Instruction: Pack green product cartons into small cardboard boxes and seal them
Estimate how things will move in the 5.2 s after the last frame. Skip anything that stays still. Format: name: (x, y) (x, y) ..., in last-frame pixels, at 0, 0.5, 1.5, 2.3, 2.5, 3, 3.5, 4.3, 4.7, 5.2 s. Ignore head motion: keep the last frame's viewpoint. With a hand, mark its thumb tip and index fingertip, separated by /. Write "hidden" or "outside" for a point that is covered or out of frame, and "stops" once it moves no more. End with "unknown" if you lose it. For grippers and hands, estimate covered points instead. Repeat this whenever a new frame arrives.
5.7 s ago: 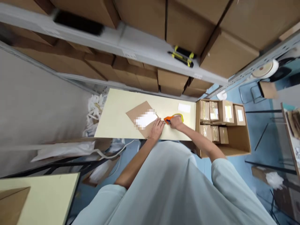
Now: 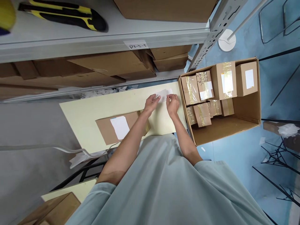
white shipping label: (162, 96) (150, 99) (150, 102) (108, 153) (77, 157) outside outside (23, 177) (3, 193) (42, 169)
left hand: (161, 96)/(158, 95) (144, 96)/(143, 99) (141, 100)/(143, 102) (89, 142)/(113, 134) (82, 171)/(102, 153) outside/(35, 200) outside/(10, 205) (40, 162)/(42, 162) unknown
right hand: (168, 96)/(167, 97) (157, 99)/(155, 92) (159, 99)/(156, 92) (110, 157)/(129, 151) (79, 165)/(107, 157) outside/(55, 183) outside/(27, 185) outside/(32, 181) outside/(39, 181) (50, 186)/(72, 172)

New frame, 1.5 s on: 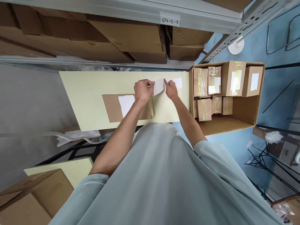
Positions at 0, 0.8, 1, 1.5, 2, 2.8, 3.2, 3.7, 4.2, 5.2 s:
white shipping label: (158, 87) (123, 123) (97, 118) outside outside (31, 132) (16, 140) (54, 127) (99, 121) (131, 106)
left hand: (152, 82)/(153, 85) (106, 108)/(126, 108) (97, 134)/(113, 123) outside/(46, 155) outside/(16, 157) (42, 124)/(43, 125) unknown
right hand: (166, 87)/(164, 79) (124, 126)/(139, 127) (98, 126)/(121, 127) (7, 146)/(70, 141) (1, 154)/(34, 141) outside/(42, 137) outside/(53, 137) (59, 146)/(80, 138) (106, 126)/(117, 125) (139, 108)/(139, 111)

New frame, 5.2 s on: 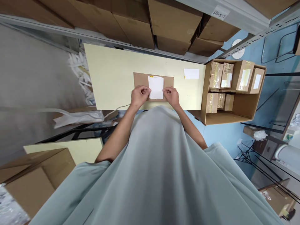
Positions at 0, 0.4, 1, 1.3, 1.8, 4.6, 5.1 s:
small taped cardboard box: (154, 86) (154, 86) (154, 86) (154, 86) (154, 86) (228, 108) (232, 107)
white shipping label: (156, 87) (156, 87) (156, 87) (157, 86) (156, 88) (233, 105) (237, 106)
left hand: (149, 91)/(149, 92) (149, 91)/(149, 92) (152, 93)/(149, 90) (156, 91)/(155, 83) (156, 91)/(153, 77) (228, 111)/(228, 100) (233, 101)/(233, 96)
right hand: (163, 90)/(162, 92) (163, 89)/(162, 92) (162, 90)/(163, 91) (158, 93)/(159, 83) (156, 90)/(161, 82) (230, 120)/(225, 116) (233, 114)/(230, 113)

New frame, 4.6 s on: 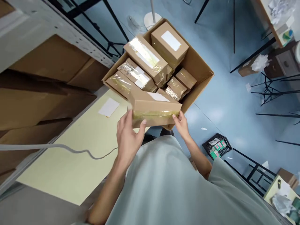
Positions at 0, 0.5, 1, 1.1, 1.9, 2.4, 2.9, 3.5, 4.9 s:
small taped cardboard box: (155, 108) (178, 86) (175, 89) stops
white shipping label: (158, 97) (185, 78) hidden hidden hidden hidden hidden hidden hidden
left hand: (144, 121)/(134, 108) (169, 82)/(167, 76) (154, 116)/(155, 117) (148, 125)/(151, 126) outside outside outside outside (191, 182)/(188, 182)
right hand: (173, 114)/(173, 109) (186, 92)/(188, 90) (177, 99)/(178, 100) (175, 102)/(176, 102) outside outside outside outside (193, 185)/(193, 184)

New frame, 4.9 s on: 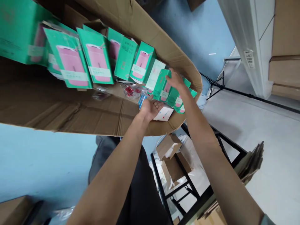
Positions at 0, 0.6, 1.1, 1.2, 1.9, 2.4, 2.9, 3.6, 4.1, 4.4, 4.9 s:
green product carton with pink picture: (163, 86) (148, 158) outside outside outside outside outside outside outside outside outside
left hand: (153, 96)/(158, 96) (114, 166)/(122, 166) outside outside outside outside outside outside outside outside outside
right hand: (166, 76)/(167, 70) (165, 163)/(170, 137) unknown

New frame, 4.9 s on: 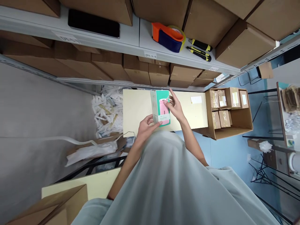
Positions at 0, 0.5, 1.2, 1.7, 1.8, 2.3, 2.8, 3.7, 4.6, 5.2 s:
green product carton with pink picture: (161, 108) (158, 109) (157, 109) (149, 122) (149, 122) (159, 111) (159, 113) (146, 112) (123, 103) (127, 104)
left hand: (163, 122)/(156, 115) (153, 124)/(152, 116) (142, 118)/(145, 121) (142, 107)/(151, 112) (142, 104)/(151, 110) (152, 125)/(151, 124) (155, 106)/(155, 104) (136, 121)/(136, 121) (111, 118)/(112, 116) (105, 192)/(106, 186)
right hand: (162, 100)/(166, 89) (157, 101)/(164, 90) (157, 102)/(162, 95) (147, 143)/(142, 145) (147, 144)/(142, 146) (161, 100)/(163, 98) unknown

